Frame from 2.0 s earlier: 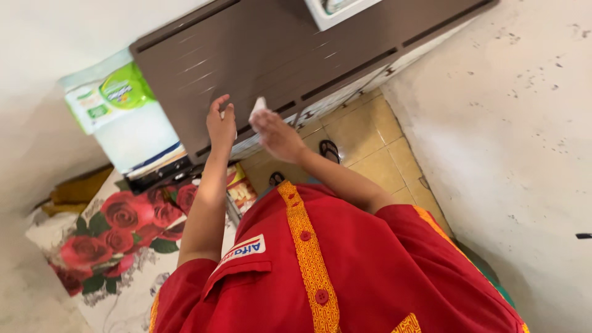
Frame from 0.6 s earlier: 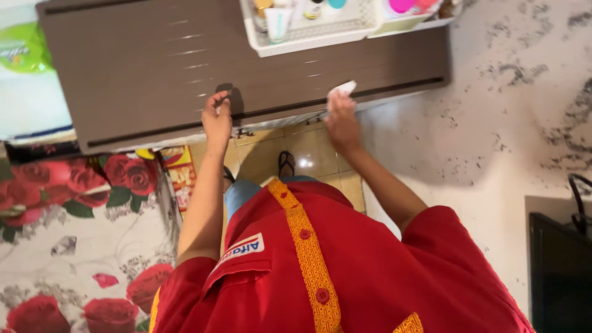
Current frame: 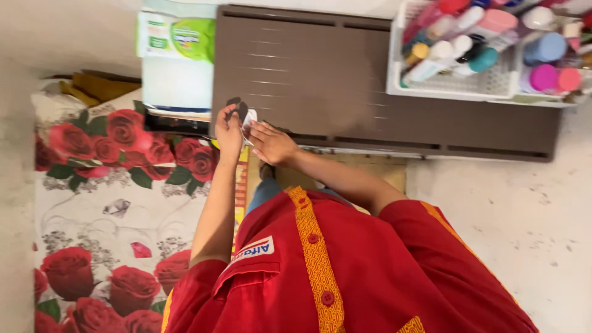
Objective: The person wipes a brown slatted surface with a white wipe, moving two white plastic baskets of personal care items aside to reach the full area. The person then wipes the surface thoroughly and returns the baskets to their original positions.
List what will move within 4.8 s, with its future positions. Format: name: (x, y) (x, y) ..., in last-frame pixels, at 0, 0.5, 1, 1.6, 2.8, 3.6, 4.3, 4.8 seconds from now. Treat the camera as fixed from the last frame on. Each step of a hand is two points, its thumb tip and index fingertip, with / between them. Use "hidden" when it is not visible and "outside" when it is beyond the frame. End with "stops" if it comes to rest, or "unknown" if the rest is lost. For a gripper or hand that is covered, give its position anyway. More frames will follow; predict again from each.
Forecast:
white wet wipe: (249, 123) (276, 27) (290, 34) (305, 27) (265, 42) hidden hidden (228, 37)
crumpled white wipe: hidden (192, 89) (189, 83) (195, 56) (246, 46) (227, 72) (172, 77) (164, 79)
left hand: (236, 113)/(236, 106) (196, 90)/(196, 82) (198, 79)/(195, 71) (201, 53)/(196, 39) (260, 45)/(258, 38) (237, 64)/(232, 57) (184, 71)/(181, 65) (175, 75)/(172, 70)
right hand: (255, 150)/(247, 129) (253, 54)/(260, 36) (274, 55)/(280, 33) (294, 49)/(301, 30) (269, 43)/(266, 39) (312, 37)/(320, 49) (238, 35)/(245, 44) (228, 34)/(231, 38)

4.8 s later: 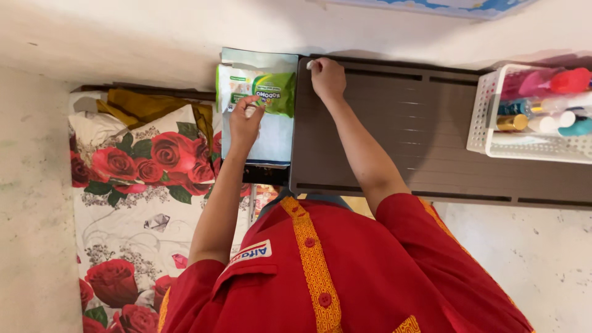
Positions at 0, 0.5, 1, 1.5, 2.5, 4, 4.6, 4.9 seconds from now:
white wet wipe: (311, 65) (301, 73) (324, 93) (354, 76) (371, 84) hidden (419, 64) (407, 64)
crumpled white wipe: (251, 110) (260, 109) (292, 105) (328, 101) (351, 87) (350, 97) stops
left hand: (263, 107)/(259, 100) (275, 105)/(272, 96) (313, 101)/(308, 97) (335, 76)/(343, 80) (365, 85)/(362, 75) stops
right hand: (313, 62)/(313, 65) (312, 69)/(310, 74) (340, 80)/(332, 83) (372, 80)/(364, 79) (376, 82)/(375, 77) (426, 70)/(432, 75) (426, 61)/(422, 62) (421, 64)/(418, 61)

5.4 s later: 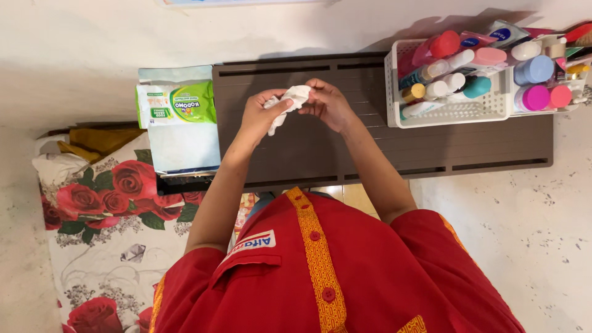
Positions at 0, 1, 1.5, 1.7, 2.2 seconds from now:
white wet wipe: (297, 95) (288, 98) (258, 138) (243, 141) (208, 118)
crumpled white wipe: (276, 114) (261, 115) (246, 119) (229, 127) (203, 114)
left hand: (291, 102)/(290, 93) (251, 95)/(265, 94) (254, 108)/(259, 115) (233, 114)/(236, 125) (191, 101)/(194, 104)
right hand: (312, 89)/(307, 88) (292, 98)/(293, 95) (262, 137)/(254, 130) (254, 132)/(245, 130) (242, 139)/(236, 136)

